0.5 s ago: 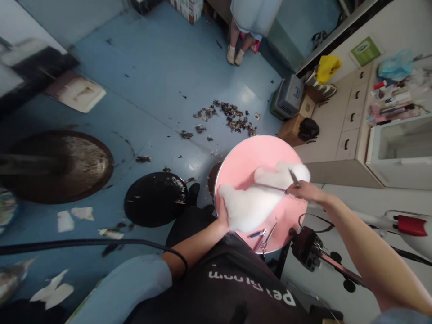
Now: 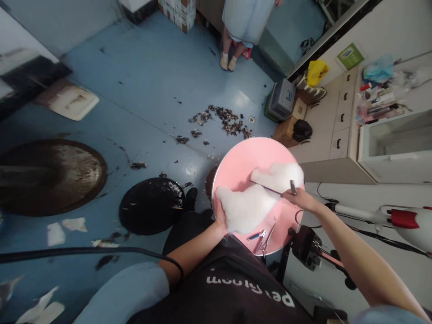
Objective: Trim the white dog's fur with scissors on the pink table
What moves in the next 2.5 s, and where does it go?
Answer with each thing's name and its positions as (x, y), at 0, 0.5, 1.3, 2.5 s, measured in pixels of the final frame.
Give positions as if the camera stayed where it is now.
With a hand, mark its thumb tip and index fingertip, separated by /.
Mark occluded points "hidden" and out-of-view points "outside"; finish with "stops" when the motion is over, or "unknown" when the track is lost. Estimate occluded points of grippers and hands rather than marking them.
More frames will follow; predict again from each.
long metal grooming comb: (267, 187) (269, 191) hidden (269, 230)
silver grooming scissors: (293, 188) (294, 202) hidden (238, 228)
right hand: (284, 191)/(286, 195) (287, 200)/(288, 206) unknown

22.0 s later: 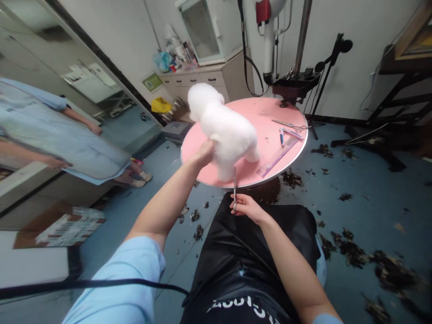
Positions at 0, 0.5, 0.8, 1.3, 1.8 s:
silver grooming scissors: (235, 191) (233, 191) (233, 191) (252, 227) (232, 239)
right hand: (229, 207)/(229, 200) (225, 209)/(226, 200) (223, 209)/(225, 201) (248, 236)/(250, 219) (241, 258)/(234, 236)

